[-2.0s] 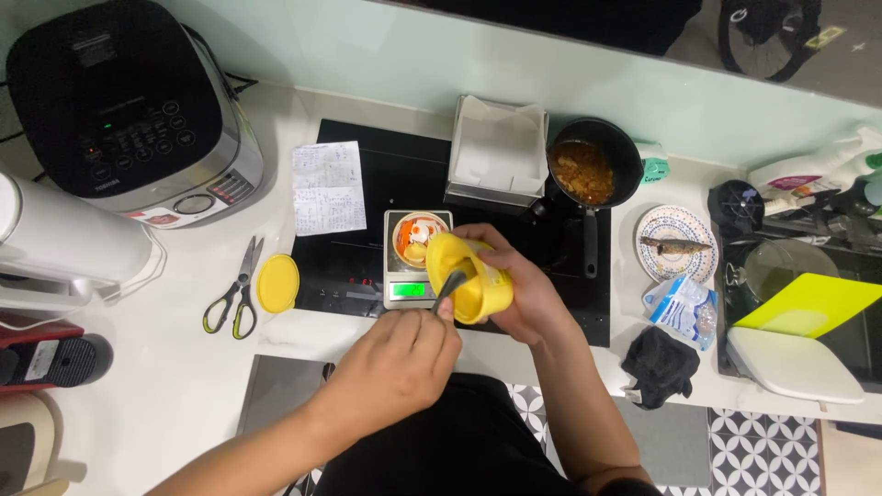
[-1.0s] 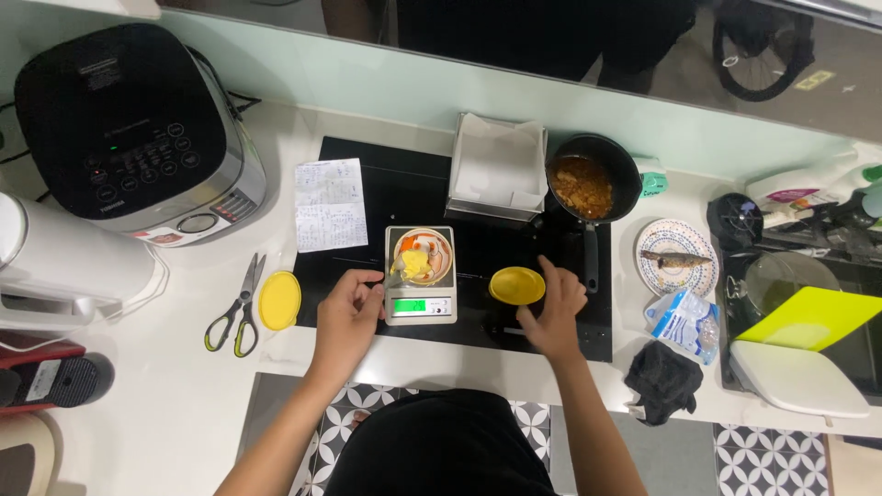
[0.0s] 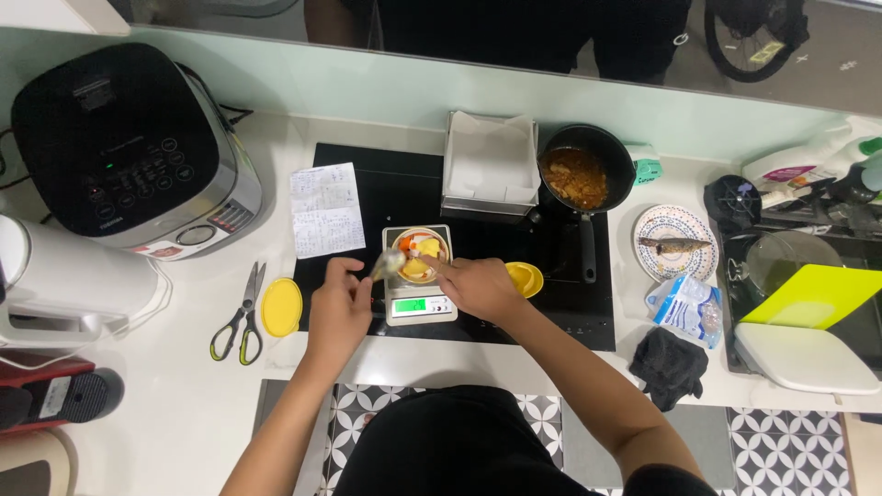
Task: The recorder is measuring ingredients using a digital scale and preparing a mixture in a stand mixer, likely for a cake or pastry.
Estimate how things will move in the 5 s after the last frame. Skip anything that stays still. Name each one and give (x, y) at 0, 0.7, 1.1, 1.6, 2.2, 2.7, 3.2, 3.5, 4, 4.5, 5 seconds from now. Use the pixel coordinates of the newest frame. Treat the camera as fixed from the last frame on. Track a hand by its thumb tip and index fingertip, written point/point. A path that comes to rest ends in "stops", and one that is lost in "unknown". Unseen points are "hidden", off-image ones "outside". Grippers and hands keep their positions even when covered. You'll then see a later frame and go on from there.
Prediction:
yellow margarine tub: (524, 280) (524, 280) (524, 280) (524, 280) (524, 280) (524, 280) (524, 280) (519, 280) (511, 281) (390, 308) (223, 451)
yellow oval margarine lid: (281, 307) (281, 307) (281, 307) (281, 307) (281, 307) (281, 307) (281, 307) (281, 307) (281, 297) (256, 293) (233, 427)
metal spoon: (380, 270) (398, 250) (392, 260) (395, 274) (394, 249) (394, 265) (424, 259) (400, 254) (385, 285) stops
left hand: (370, 281)/(359, 270) (380, 276)/(393, 253) (377, 268)/(384, 266) (383, 280)/(392, 272) (377, 268)/(383, 263) (371, 279)/(377, 272) (394, 290)/(408, 263) (393, 256)/(393, 254) (307, 309)/(270, 301) (221, 323)/(203, 298) (217, 427)/(217, 388)
right hand: (439, 278)/(422, 253) (449, 274)/(423, 251) (479, 238)/(434, 228) (458, 255)/(422, 254) (442, 290)/(432, 250) (437, 287)/(416, 244) (455, 284)/(429, 248) (476, 279)/(459, 230) (506, 300)/(517, 237) (410, 329)/(410, 223) (295, 433)/(220, 300)

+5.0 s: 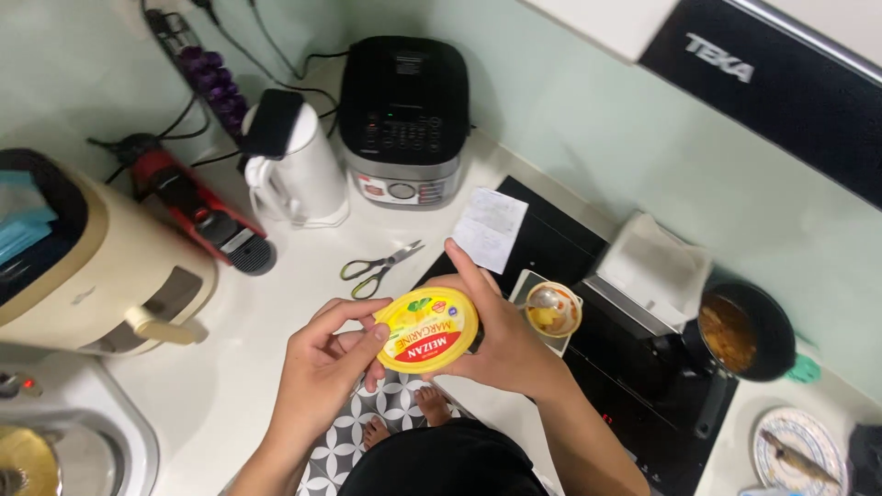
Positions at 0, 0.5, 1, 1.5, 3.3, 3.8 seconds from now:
yellow margarine tub: (429, 335) (342, 329) (136, 92) outside hidden hidden
yellow oval margarine lid: (425, 329) (339, 324) (129, 43) outside hidden hidden
left hand: (386, 331)/(395, 306) (308, 331)/(291, 304) outside outside outside outside
right hand: (424, 373)/(450, 245) (361, 292)/(355, 212) (195, 88)/outside outside outside outside

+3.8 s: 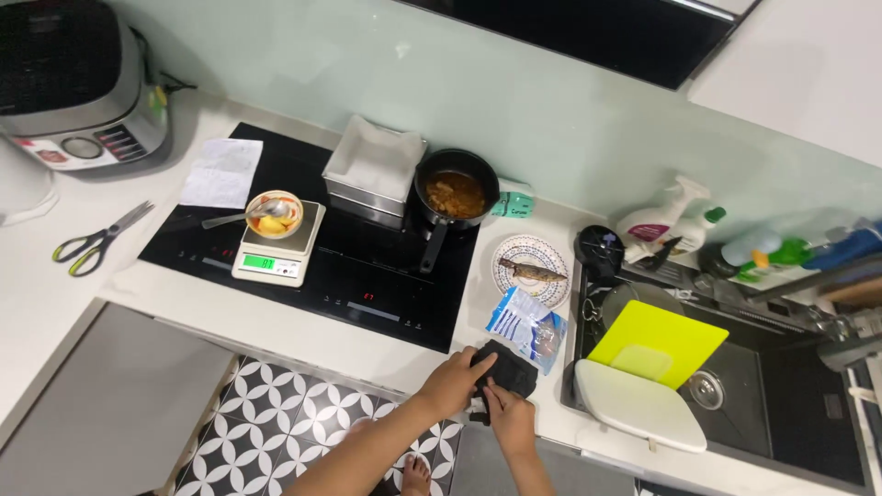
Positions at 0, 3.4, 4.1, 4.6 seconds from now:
left hand: (466, 391)/(489, 355) outside outside outside

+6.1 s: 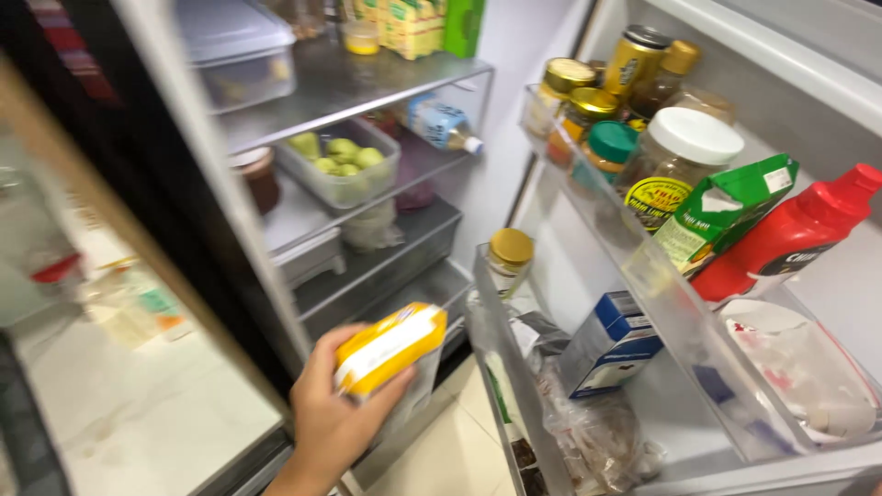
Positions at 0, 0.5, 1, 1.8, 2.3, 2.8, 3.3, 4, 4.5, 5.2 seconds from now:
yellow and white milk carton: (393, 361) outside hidden hidden hidden hidden hidden hidden hidden hidden
left hand: (409, 372)/(369, 333) outside unknown

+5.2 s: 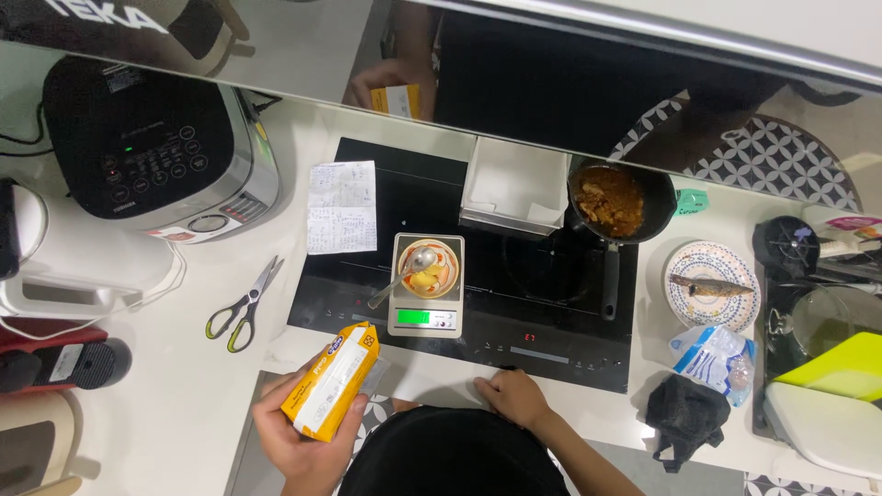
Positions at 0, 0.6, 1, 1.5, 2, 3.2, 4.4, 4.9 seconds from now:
small orange-patterned bowl: (427, 269) (427, 269) (427, 269) (427, 269) (420, 271) (485, 277) (491, 294) (371, 452)
yellow and white milk carton: (331, 380) (338, 384) (346, 380) (337, 375) (304, 290) stops
left hand: (363, 395)/(299, 379) (370, 397)/(306, 382) (377, 393)/(316, 376) (365, 389)/(303, 374) (324, 296)/(281, 297) (380, 271)/(388, 276) (402, 285)/(393, 266) outside
right hand: (476, 380)/(497, 409) (477, 378)/(496, 409) (475, 379)/(494, 408) (475, 376)/(494, 407) (409, 304)/(431, 233) (465, 308)/(502, 241) (471, 327)/(508, 256) unknown

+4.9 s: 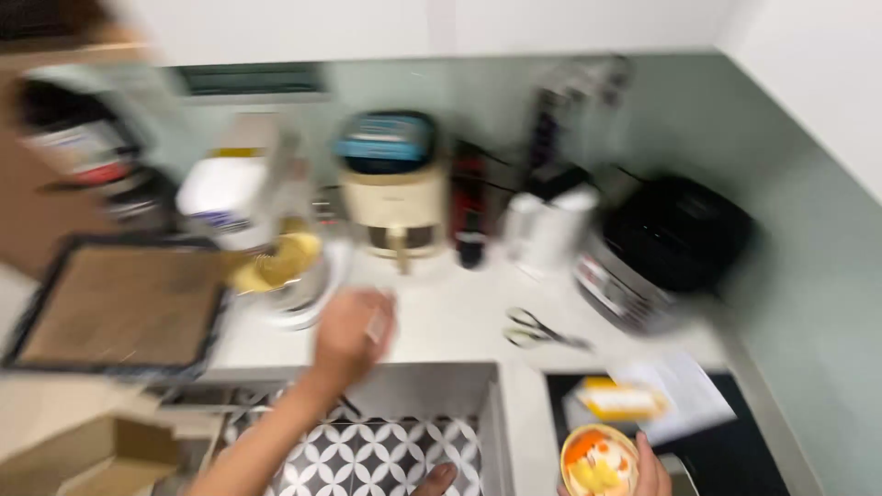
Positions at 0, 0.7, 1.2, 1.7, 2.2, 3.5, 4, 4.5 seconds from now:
left hand: (387, 310)/(383, 307) outside outside outside outside unknown

